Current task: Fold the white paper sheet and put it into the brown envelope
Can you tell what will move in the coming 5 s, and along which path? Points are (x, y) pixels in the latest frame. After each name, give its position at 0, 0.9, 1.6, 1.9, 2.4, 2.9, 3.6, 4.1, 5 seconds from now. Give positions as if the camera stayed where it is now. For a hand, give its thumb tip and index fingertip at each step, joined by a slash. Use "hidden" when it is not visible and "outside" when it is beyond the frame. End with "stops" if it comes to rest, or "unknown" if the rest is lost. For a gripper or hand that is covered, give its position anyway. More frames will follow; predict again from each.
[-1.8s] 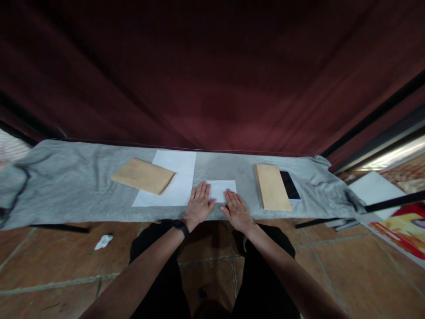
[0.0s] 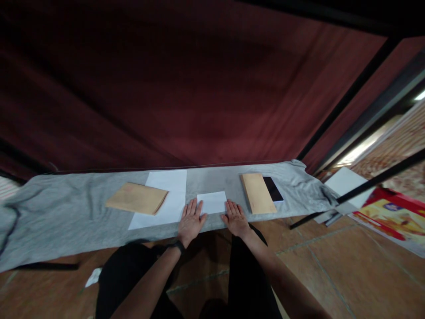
folded white paper: (212, 203) (212, 203) (212, 203) (212, 203) (212, 203) (212, 203) (213, 197) (213, 194) (217, 197)
left hand: (205, 214)/(201, 202) (204, 215)/(201, 202) (204, 215)/(200, 201) (203, 216)/(199, 202) (215, 205)/(210, 196) (208, 208)/(200, 198) (202, 201)/(192, 192) (204, 196)/(200, 195) (213, 203)/(212, 204)
right hand: (223, 215)/(226, 203) (223, 216)/(225, 202) (223, 216)/(226, 203) (214, 208)/(214, 197) (214, 205)/(213, 196) (222, 202)/(222, 192) (221, 190)/(220, 191) (225, 193)/(223, 183) (227, 187)/(226, 189)

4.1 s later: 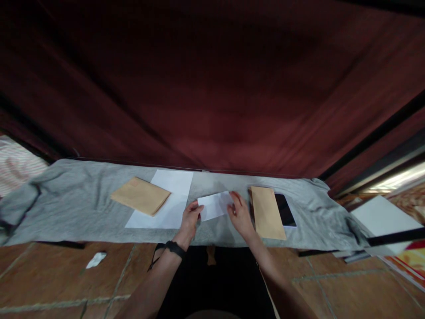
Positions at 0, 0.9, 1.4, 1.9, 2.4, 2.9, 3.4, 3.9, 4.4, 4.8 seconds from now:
folded white paper: (215, 206) (219, 211) (219, 203) (218, 212) stops
left hand: (206, 206)/(203, 203) (214, 216)/(213, 216) (207, 205)/(208, 207) (206, 215)/(207, 204) (212, 221)/(216, 210) (218, 221)/(218, 208) (213, 222)/(206, 207) (188, 217)/(188, 204) (160, 210)/(159, 206) (157, 209)/(158, 206)
right hand: (229, 207)/(228, 195) (232, 201)/(230, 202) (231, 208)/(227, 203) (219, 226)/(216, 217) (221, 222)/(220, 211) (222, 217)/(224, 206) (228, 217)/(233, 205) stops

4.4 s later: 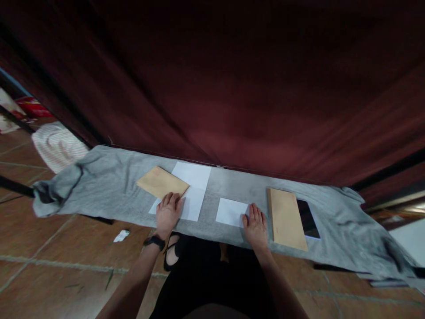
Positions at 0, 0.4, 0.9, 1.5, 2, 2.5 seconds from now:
brown envelope: (163, 183) (163, 183) (163, 183) (162, 183) (168, 191) (200, 209)
left hand: (179, 201)/(178, 196) (177, 199)/(177, 197) (177, 198)/(179, 197) (174, 194)/(174, 192) (187, 199)/(190, 195) (216, 224)/(221, 211)
right hand: (245, 217)/(251, 206) (244, 218)/(250, 207) (244, 218)/(251, 207) (245, 218)/(250, 206) (240, 216)/(238, 203) (225, 221)/(223, 213)

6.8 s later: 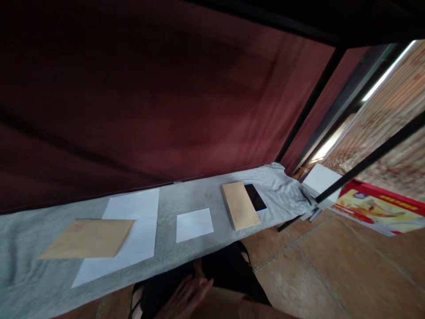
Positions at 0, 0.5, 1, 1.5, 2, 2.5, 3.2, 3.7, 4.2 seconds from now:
folded white paper: (195, 224) (195, 224) (195, 224) (195, 224) (196, 224) (199, 230) (198, 233) (197, 233) (201, 231)
brown envelope: (216, 304) (210, 303) (181, 272) (156, 251) (155, 249) (154, 249) (158, 250) (171, 247) (175, 244)
left hand: (182, 315)/(205, 288) outside/(206, 279) (167, 286)/(180, 253) (149, 267)/(152, 236) (148, 268)/(151, 235) (152, 268)/(151, 234) (157, 269)/(154, 235) (169, 263)/(168, 229) (172, 261)/(172, 228)

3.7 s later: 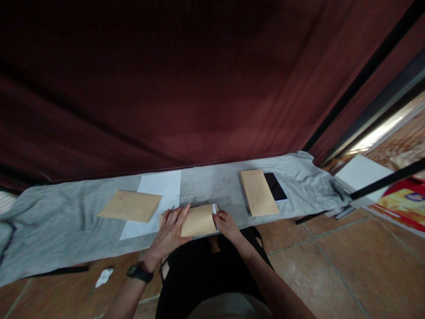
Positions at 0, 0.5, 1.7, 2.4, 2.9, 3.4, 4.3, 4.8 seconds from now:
brown envelope: (191, 222) (194, 219) (206, 204) (210, 197) stops
left hand: (190, 234)/(189, 206) (192, 233)/(192, 205) (194, 218)/(181, 199) (214, 211)/(211, 208) (206, 210)/(201, 203) (214, 184)/(211, 176) (223, 208)/(223, 196) (220, 230)/(222, 215)
right hand: (214, 215)/(212, 224) (216, 218)/(215, 213) unknown

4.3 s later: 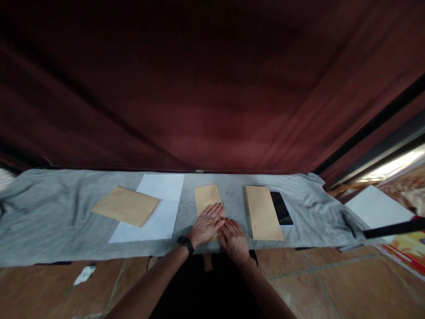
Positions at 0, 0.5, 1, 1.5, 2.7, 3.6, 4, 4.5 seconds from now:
left hand: (223, 222)/(225, 209) (217, 247)/(222, 231) (206, 242)/(218, 234) (197, 248)/(210, 239) (204, 246)/(210, 239) (206, 252)/(214, 241) (207, 257)/(213, 237) (204, 252)/(205, 236)
right hand: (223, 234)/(218, 224) (227, 234)/(220, 230) (226, 224)/(218, 218) (210, 213)/(205, 202) (220, 241)/(217, 239) (220, 240)/(217, 237) (212, 257)/(211, 237) (213, 255)/(216, 235)

